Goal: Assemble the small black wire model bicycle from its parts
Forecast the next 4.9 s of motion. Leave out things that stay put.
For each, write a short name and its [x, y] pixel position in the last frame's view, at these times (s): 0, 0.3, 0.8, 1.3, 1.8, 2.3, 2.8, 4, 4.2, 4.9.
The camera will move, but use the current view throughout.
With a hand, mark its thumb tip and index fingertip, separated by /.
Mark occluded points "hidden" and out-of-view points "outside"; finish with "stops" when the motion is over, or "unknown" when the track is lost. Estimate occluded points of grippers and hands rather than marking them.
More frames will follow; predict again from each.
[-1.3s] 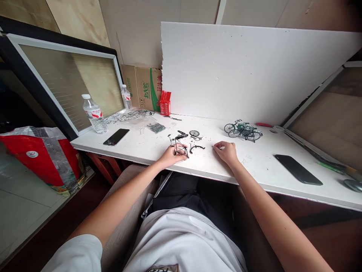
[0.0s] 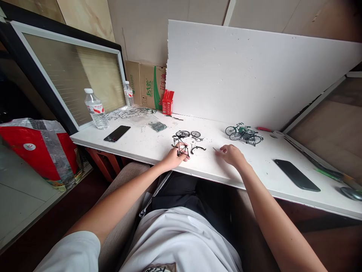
black wire model bicycle frame: [182, 144] [181, 144] [181, 144] [182, 142] [177, 139] [175, 133] stops
tiny model chain and sprocket piece: [199, 140] [199, 140] [199, 140] [199, 140] [199, 138] [199, 136] [185, 134] [185, 131] [185, 132] [182, 134]
left hand: [188, 153]/[187, 147] [188, 153]/[187, 147] [189, 153]/[187, 147] [189, 151]/[188, 144] [184, 149]/[184, 141] [182, 140]/[178, 135] [182, 140]/[181, 137] [184, 139]/[180, 138] [183, 139]/[181, 138] [180, 140]/[179, 138]
right hand: [217, 150]/[220, 150] [217, 148]/[219, 152] [208, 145]/[207, 146] [206, 143]/[204, 143] [199, 138]/[198, 140] [203, 131]/[198, 131] [190, 133]/[187, 135] [185, 131]/[184, 134] [186, 131]/[185, 134] [183, 130]/[182, 133]

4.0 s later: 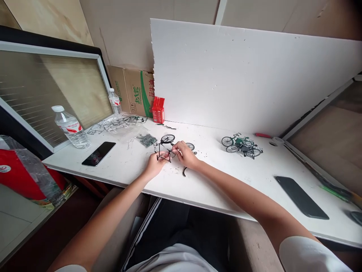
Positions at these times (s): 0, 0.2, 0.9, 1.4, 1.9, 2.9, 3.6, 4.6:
tiny model chain and sprocket piece: [173, 153] [173, 153] [170, 155] [170, 155] [187, 155] stops
right hand: [174, 150]/[173, 153] [175, 150]/[174, 153] [171, 150]/[171, 152] [169, 149]/[170, 151] [186, 147]/[187, 149] [193, 172]/[194, 164] [193, 173]/[193, 164] [214, 172]/[214, 171]

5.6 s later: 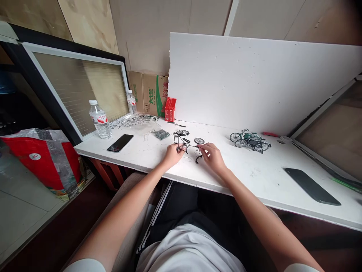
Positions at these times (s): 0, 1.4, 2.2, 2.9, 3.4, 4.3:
right hand: [201, 148]/[197, 147] [201, 151]/[197, 150] [201, 151]/[197, 150] [200, 151]/[196, 150] [199, 152]/[196, 150] [200, 151]/[201, 158]

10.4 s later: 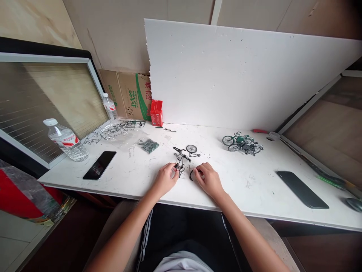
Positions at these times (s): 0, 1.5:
small thin screwdriver: [193, 170] [246, 205]
left hand: [176, 171]/[178, 170] [153, 212]/[155, 207]
right hand: [195, 170]/[196, 174] [252, 210]/[249, 208]

